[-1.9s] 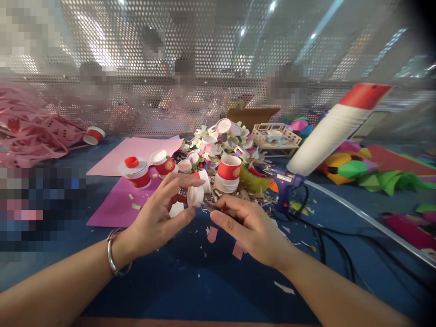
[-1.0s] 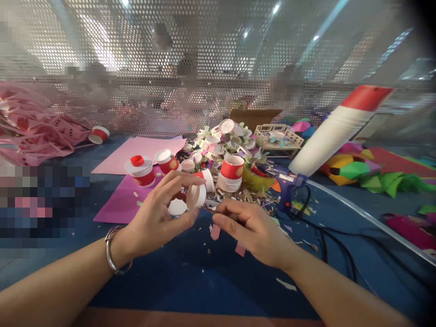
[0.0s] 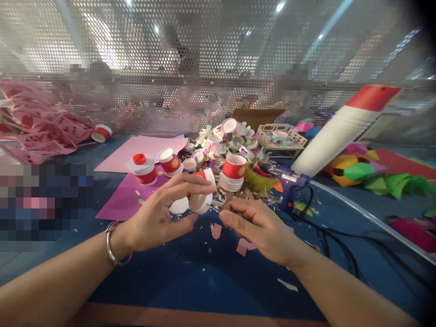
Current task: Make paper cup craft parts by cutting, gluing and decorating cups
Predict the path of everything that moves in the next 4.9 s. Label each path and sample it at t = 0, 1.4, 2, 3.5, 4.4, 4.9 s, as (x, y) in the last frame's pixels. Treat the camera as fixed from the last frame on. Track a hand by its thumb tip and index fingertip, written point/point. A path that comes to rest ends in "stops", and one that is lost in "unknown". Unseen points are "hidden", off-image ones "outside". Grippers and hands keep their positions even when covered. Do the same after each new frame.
white paper cup base: (201, 201) (208, 230) (208, 235) (201, 213) (202, 220) (201, 222)
small metal thread snips: (219, 206) (225, 208) (230, 206) (222, 210) (221, 215) (220, 213)
left hand: (196, 214)/(216, 191) (216, 218)/(215, 229) (219, 227)/(214, 237) (211, 214)/(214, 217) (214, 222)/(211, 229) (212, 222)/(206, 231)
right hand: (219, 213)/(223, 230) (213, 218)/(217, 217) (215, 223)/(219, 224) (217, 222)/(214, 216) (218, 228)/(226, 233) (219, 226)/(223, 235)

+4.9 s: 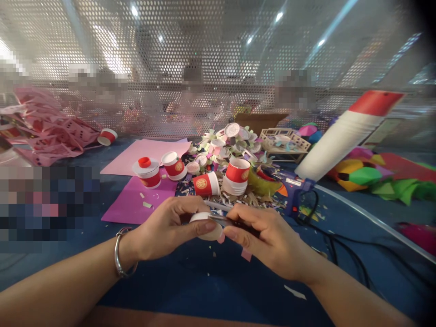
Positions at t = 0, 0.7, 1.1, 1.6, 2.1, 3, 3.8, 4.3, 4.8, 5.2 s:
white paper cup base: (206, 225) (207, 223) (208, 226) (210, 231) (211, 228) (214, 221) (224, 203) (221, 207) (216, 210) (214, 212)
second white paper cup base: (182, 204) (182, 204) (182, 204) (182, 204) (182, 204) (182, 204) (182, 204) (183, 203) (201, 209) (204, 208)
small metal thread snips: (225, 216) (225, 216) (224, 215) (225, 221) (226, 203) (232, 211) (245, 197) (239, 199) (235, 202) (234, 205)
left hand: (218, 225)/(211, 234) (218, 223)/(216, 232) (221, 227)/(209, 237) (221, 231)/(217, 235) (224, 232)/(218, 220) (220, 220)/(214, 207) (195, 189)/(194, 184) (187, 215)/(190, 196) (223, 231)/(210, 201) (225, 235)/(215, 198)
right hand: (225, 229)/(228, 239) (223, 230)/(228, 237) (223, 229)/(230, 238) (222, 234)/(231, 242) (228, 209)/(230, 217) (220, 223)/(223, 222) (235, 203)/(234, 203) (229, 207)/(226, 205) (224, 209)/(225, 213) (222, 216)/(225, 218)

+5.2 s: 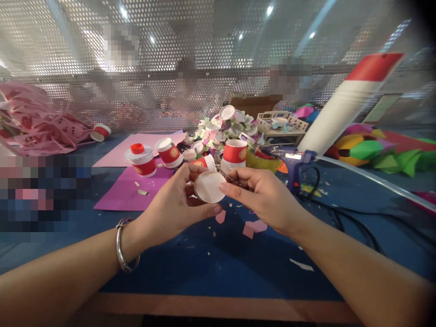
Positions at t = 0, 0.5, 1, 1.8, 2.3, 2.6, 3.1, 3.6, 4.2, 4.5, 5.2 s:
white paper cup base: (211, 186) (210, 186) (208, 184) (213, 193) (206, 183) (206, 183) (208, 189) (209, 195) (199, 194) (194, 188) (206, 190)
second white paper cup base: (200, 187) (205, 187) (205, 185) (209, 193) (203, 184) (204, 185) (206, 189) (207, 194) (196, 194) (191, 188) (205, 191)
small metal thread snips: (231, 176) (229, 182) (231, 178) (232, 177) (229, 181) (229, 181) (233, 182) (231, 182) (223, 185) (220, 188) (223, 183)
left hand: (223, 208)/(211, 175) (214, 198)/(212, 173) (206, 194)/(208, 172) (219, 205)/(212, 184) (215, 191)/(212, 172) (217, 192)/(215, 176) (210, 191)/(216, 186) (207, 195)/(216, 191) (204, 186)/(205, 196) (195, 182)/(192, 193) (208, 192)/(209, 185)
right hand: (218, 188)/(222, 192) (216, 190)/(223, 194) (217, 185)/(223, 185) (218, 186)/(223, 180) (213, 201)/(219, 182) (214, 201)/(218, 180) (220, 187)/(217, 186) (218, 191)/(217, 185) (218, 202)/(217, 190) (215, 201)/(219, 196) (212, 201)/(218, 191)

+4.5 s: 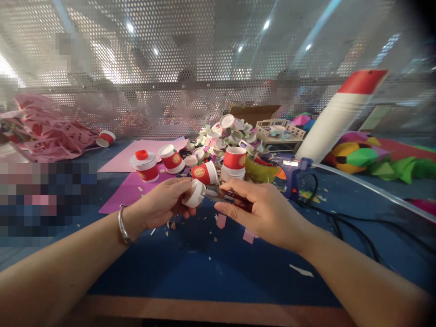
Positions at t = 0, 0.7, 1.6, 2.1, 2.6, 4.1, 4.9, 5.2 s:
white paper cup base: (196, 193) (207, 195) (212, 204) (208, 193) (200, 176) stops
second white paper cup base: (193, 193) (206, 196) (210, 206) (207, 191) (197, 176) stops
small metal thread snips: (220, 193) (224, 189) (228, 190) (227, 183) (219, 188) stops
left hand: (196, 187)/(193, 198) (209, 197)/(210, 190) (206, 197)/(208, 195) (210, 204)/(204, 192) (204, 190)/(204, 165) (204, 191)/(211, 167) (198, 189)/(205, 166) (201, 191)/(209, 167)
right hand: (215, 206)/(219, 201) (213, 206)/(219, 196) (219, 210)/(225, 202) (225, 197)/(222, 189) (219, 196)/(217, 197) (217, 197)/(224, 208) (217, 197)/(226, 209) (222, 191)/(238, 204)

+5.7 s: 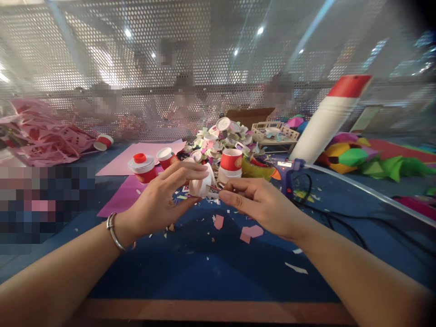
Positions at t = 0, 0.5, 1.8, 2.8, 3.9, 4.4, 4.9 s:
white paper cup base: (200, 184) (200, 188) (199, 188) (198, 189) (205, 194) (201, 190) (201, 189)
second white paper cup base: (197, 184) (197, 188) (196, 188) (196, 189) (202, 194) (198, 190) (198, 189)
left hand: (200, 196)/(209, 179) (199, 200)/(207, 186) (198, 203)/(206, 182) (200, 199)/(208, 189) (207, 212)/(206, 187) (202, 204)/(207, 185) (205, 202)/(204, 179)

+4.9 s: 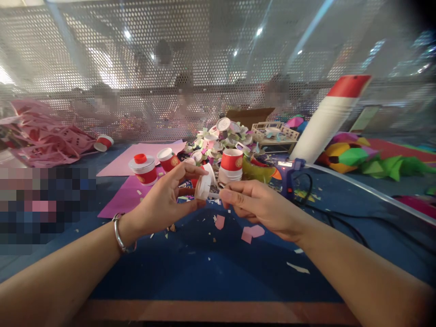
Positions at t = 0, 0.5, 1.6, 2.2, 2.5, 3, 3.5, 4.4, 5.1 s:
white paper cup base: (202, 189) (203, 188) (200, 198) (205, 219) (205, 222) (207, 221) (203, 214) (201, 229) (197, 199)
second white paper cup base: (200, 189) (200, 188) (198, 198) (204, 219) (204, 222) (207, 221) (203, 214) (201, 229) (197, 199)
small metal thread snips: (217, 193) (217, 193) (219, 192) (221, 198) (222, 197) (224, 197) (223, 196) (226, 214) (219, 192)
left hand: (206, 202)/(205, 179) (205, 202)/(209, 179) (207, 199)/(210, 197) (221, 213)/(219, 226) (225, 219)/(221, 228) (227, 224)/(219, 232) (224, 215)/(215, 224) (223, 236)/(213, 242) (215, 199)/(210, 198)
right hand: (219, 191)/(234, 208) (218, 190)/(229, 205) (220, 197)/(230, 201) (214, 211)/(217, 208) (213, 214)/(220, 214) (217, 216)/(221, 214) (216, 208)/(219, 212) (216, 235)/(229, 232) (220, 196)/(223, 203)

